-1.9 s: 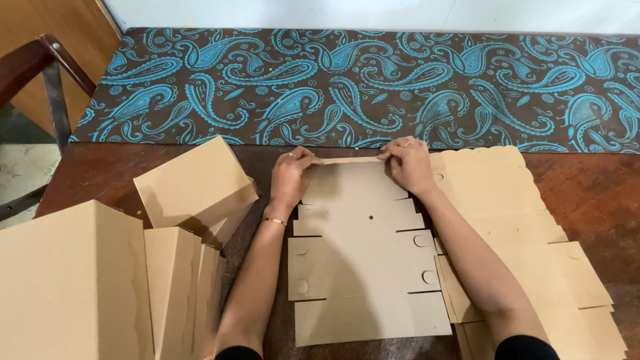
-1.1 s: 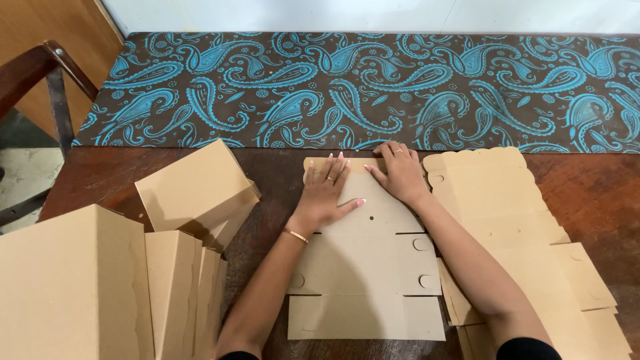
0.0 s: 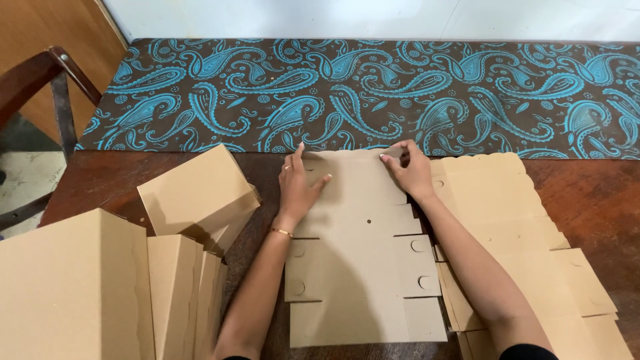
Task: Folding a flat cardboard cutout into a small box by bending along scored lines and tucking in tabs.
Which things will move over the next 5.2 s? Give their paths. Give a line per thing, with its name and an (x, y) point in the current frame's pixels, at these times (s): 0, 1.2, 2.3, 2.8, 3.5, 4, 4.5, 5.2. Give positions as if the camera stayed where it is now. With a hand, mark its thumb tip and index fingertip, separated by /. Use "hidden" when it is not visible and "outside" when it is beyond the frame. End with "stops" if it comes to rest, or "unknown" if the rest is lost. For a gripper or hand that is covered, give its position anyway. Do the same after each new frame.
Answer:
flat cardboard box cutout with scalloped edge: (360, 243) (349, 196) (354, 201) (352, 200) (349, 180) (350, 179) (351, 180) (358, 174)
left hand: (327, 180)/(301, 144) (292, 156)/(306, 145) (353, 198)/(337, 162) (327, 169)/(308, 141) (323, 180)/(304, 146) (313, 174)/(305, 149) (313, 174)/(306, 152) (315, 175)/(309, 157)
right hand: (383, 159)/(395, 148) (401, 156)/(380, 143) (355, 199)/(358, 157) (374, 204)/(378, 146) (384, 165)/(391, 139) (355, 277)/(329, 225) (354, 286)/(331, 248) (352, 210)/(347, 195)

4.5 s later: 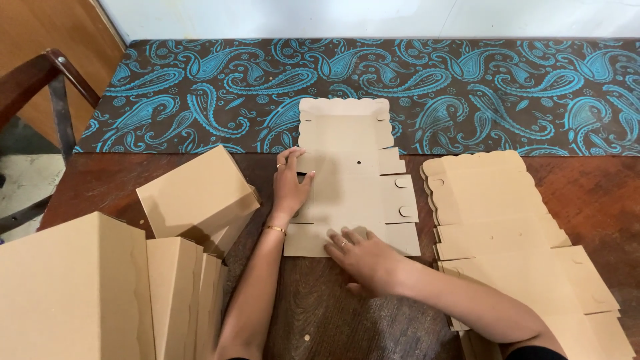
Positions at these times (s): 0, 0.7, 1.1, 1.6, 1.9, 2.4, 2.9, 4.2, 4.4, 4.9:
left hand: (313, 174)/(305, 153) (315, 175)/(308, 157) (306, 165)/(299, 155) (307, 171)/(301, 158) (307, 169)/(305, 166) (309, 173)/(309, 170) (317, 160)/(319, 157) (323, 164)/(332, 170) (300, 153)/(326, 162) (312, 167)/(326, 163)
right hand: (355, 287)/(331, 249) (351, 210)/(347, 195) (347, 220)/(345, 211) (355, 230)/(349, 215) (366, 222)/(356, 216) (359, 175)/(358, 173) (353, 182)/(355, 179) (362, 213)/(357, 184) (368, 190)/(364, 185) (364, 184)/(366, 173)

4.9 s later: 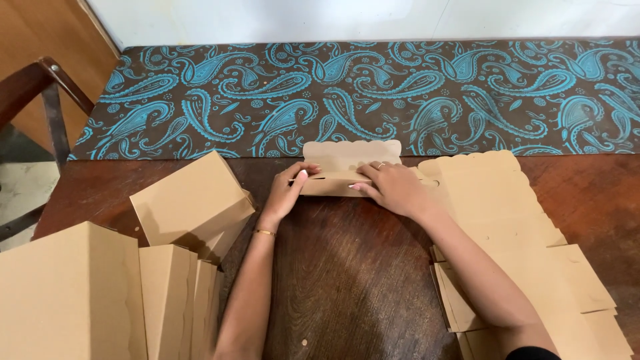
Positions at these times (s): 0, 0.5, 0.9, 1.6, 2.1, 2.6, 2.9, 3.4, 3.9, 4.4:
flat cardboard box cutout with scalloped edge: (350, 172) (347, 168) (345, 167) (342, 193) (349, 229) (349, 223) (346, 201) (356, 206) (356, 243) (355, 239)
left hand: (306, 170)/(320, 166) (294, 168)/(288, 145) (272, 158)/(286, 145) (267, 150)/(283, 144) (326, 190)/(311, 159) (312, 174)/(309, 159) (321, 195)/(296, 145) (350, 250)/(358, 205) (364, 193)/(351, 155) (333, 184)/(302, 158)
right hand: (357, 185)/(360, 174) (357, 181)/(358, 173) (347, 189)/(348, 180) (356, 233)/(345, 206) (366, 183)/(381, 161) (376, 180)/(376, 169) (382, 157)/(389, 147) (389, 152)/(392, 146) (386, 153)/(388, 148) (381, 160)/(390, 138)

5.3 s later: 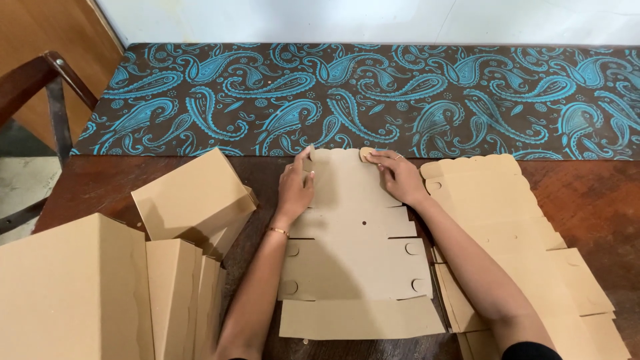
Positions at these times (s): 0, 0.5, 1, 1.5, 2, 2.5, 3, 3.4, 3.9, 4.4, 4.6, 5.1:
flat cardboard box cutout with scalloped edge: (355, 242) (356, 243) (355, 243) (357, 244) (356, 244) (356, 244) (358, 236) (360, 227) (353, 216) (349, 211) stops
left hand: (310, 176)/(308, 148) (313, 190)/(325, 156) (343, 187)/(327, 159) unknown
right hand: (382, 167)/(368, 161) (378, 168)/(368, 159) (364, 176)/(366, 155) (376, 166)/(378, 153) (398, 157)/(388, 144) (359, 185)/(359, 158) (364, 174)/(367, 152) (369, 169)/(385, 153) (367, 175)/(388, 168) (367, 163)/(372, 163) (358, 191)/(364, 176) (358, 206)/(358, 181)

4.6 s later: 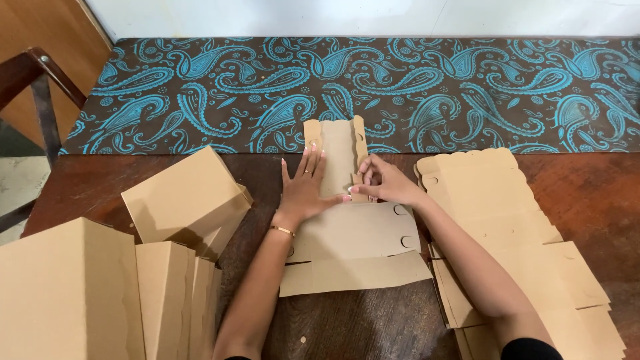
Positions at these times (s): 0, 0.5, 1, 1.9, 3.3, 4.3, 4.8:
flat cardboard box cutout with scalloped edge: (346, 209) (345, 210) (346, 209) (350, 186) (346, 174) stops
left hand: (350, 197)/(326, 155) (340, 186)/(325, 156) (339, 185)/(326, 156) (310, 165)/(299, 152) (341, 185)/(328, 161) (338, 180)/(326, 159) (337, 181)/(326, 160)
right hand: (355, 189)/(361, 174) (355, 204)/(355, 179) (354, 204)/(355, 180) (365, 179)/(374, 163) (369, 167)/(390, 164) (376, 157)/(371, 155) (349, 188)/(350, 161)

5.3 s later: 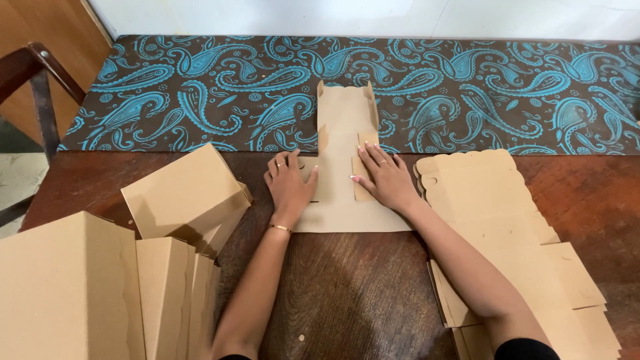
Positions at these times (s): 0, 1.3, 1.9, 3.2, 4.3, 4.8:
flat cardboard box cutout with scalloped edge: (345, 163) (346, 160) (347, 160) (349, 160) (328, 146) (328, 146)
left hand: (315, 171)/(298, 154) (319, 171)/(303, 157) (314, 166)/(289, 152) (353, 191)/(341, 160) (342, 179)/(329, 158) (335, 178)/(314, 153)
right hand: (355, 178)/(359, 150) (356, 174)/(364, 150) (357, 175)/(365, 151) (357, 174)/(365, 151) (370, 155)/(363, 155) (346, 187)/(344, 162)

